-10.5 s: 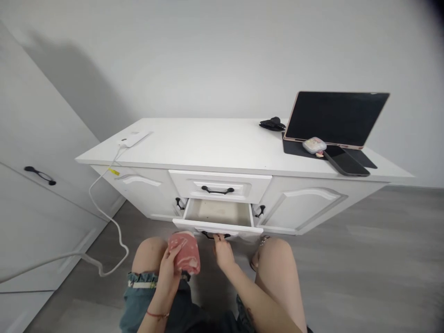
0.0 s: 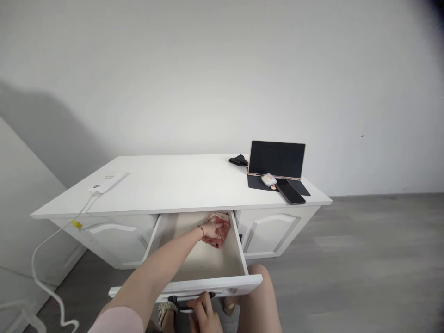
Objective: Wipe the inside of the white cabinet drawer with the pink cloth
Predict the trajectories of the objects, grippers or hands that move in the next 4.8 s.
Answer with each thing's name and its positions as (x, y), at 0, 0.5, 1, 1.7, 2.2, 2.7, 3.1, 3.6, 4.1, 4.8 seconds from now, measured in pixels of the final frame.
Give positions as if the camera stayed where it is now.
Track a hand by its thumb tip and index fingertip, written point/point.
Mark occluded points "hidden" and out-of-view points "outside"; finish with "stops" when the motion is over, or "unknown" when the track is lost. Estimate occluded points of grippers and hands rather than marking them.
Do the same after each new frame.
pink cloth: hidden (205, 254) (179, 245) (179, 247) (178, 249) (228, 253) (223, 257) (168, 265) (197, 257) (165, 264)
white drawer with black handle: (191, 287) (194, 290) (191, 293) (194, 256) (195, 251) stops
right hand: (194, 315)/(188, 306) (197, 318)/(187, 308) (192, 316)/(187, 309) (194, 271)/(191, 268) (203, 284)/(199, 259) unknown

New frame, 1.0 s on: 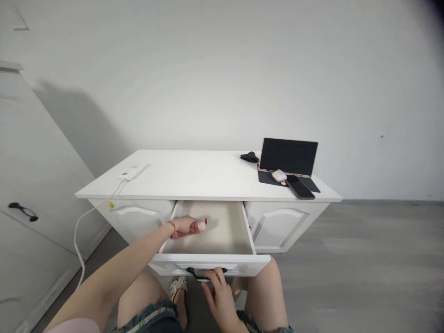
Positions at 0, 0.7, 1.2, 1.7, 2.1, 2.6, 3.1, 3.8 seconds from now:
pink cloth: (194, 228) (195, 229) (195, 230) (239, 236) (233, 241) (184, 245) (211, 238) (182, 242)
white drawer with black handle: (207, 265) (208, 237) (209, 233) stops
right hand: (207, 284)/(203, 278) (208, 249)/(205, 247) (215, 261)/(213, 240) unknown

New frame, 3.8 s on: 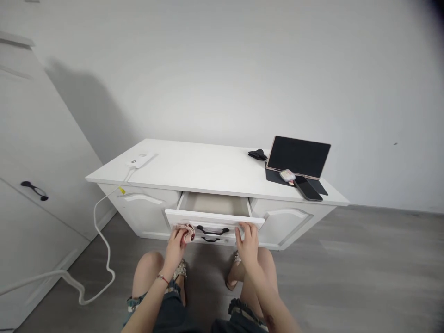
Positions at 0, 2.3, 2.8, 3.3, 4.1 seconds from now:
pink cloth: (187, 232) (196, 246) (191, 245) (188, 243) (172, 245)
white drawer with black handle: (211, 239) (211, 239) (215, 226) (215, 225) (216, 233)
white drawer with black handle: (213, 225) (216, 204) stops
left hand: (185, 240)/(190, 231) (197, 240)/(195, 239) unknown
right hand: (239, 230)/(239, 224) (221, 262)/(214, 260) (223, 230)/(218, 227) (219, 235)/(215, 226) (215, 250)/(214, 241)

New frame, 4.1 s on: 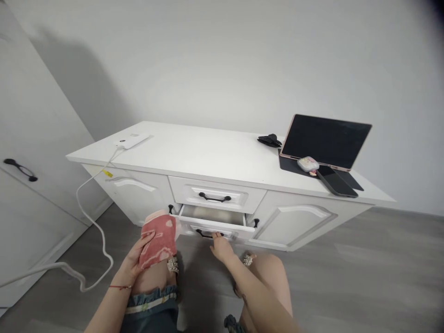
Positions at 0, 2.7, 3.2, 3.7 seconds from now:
pink cloth: (159, 239) (193, 214) (231, 221) (228, 245)
white drawer with black handle: (211, 229) hidden hidden (208, 261)
left hand: (157, 236)/(157, 231) (204, 218)/(206, 218) (231, 230)/(236, 223) (224, 267)/(230, 252)

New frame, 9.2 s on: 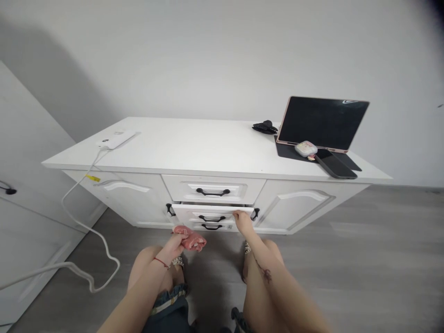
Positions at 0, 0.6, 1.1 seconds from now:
pink cloth: (191, 240) (194, 238) (173, 249)
left hand: (174, 243)/(176, 238) (170, 244)/(174, 239) (169, 243)/(165, 242)
right hand: (237, 215)/(232, 216) (233, 218)/(231, 212) (230, 247)/(224, 246)

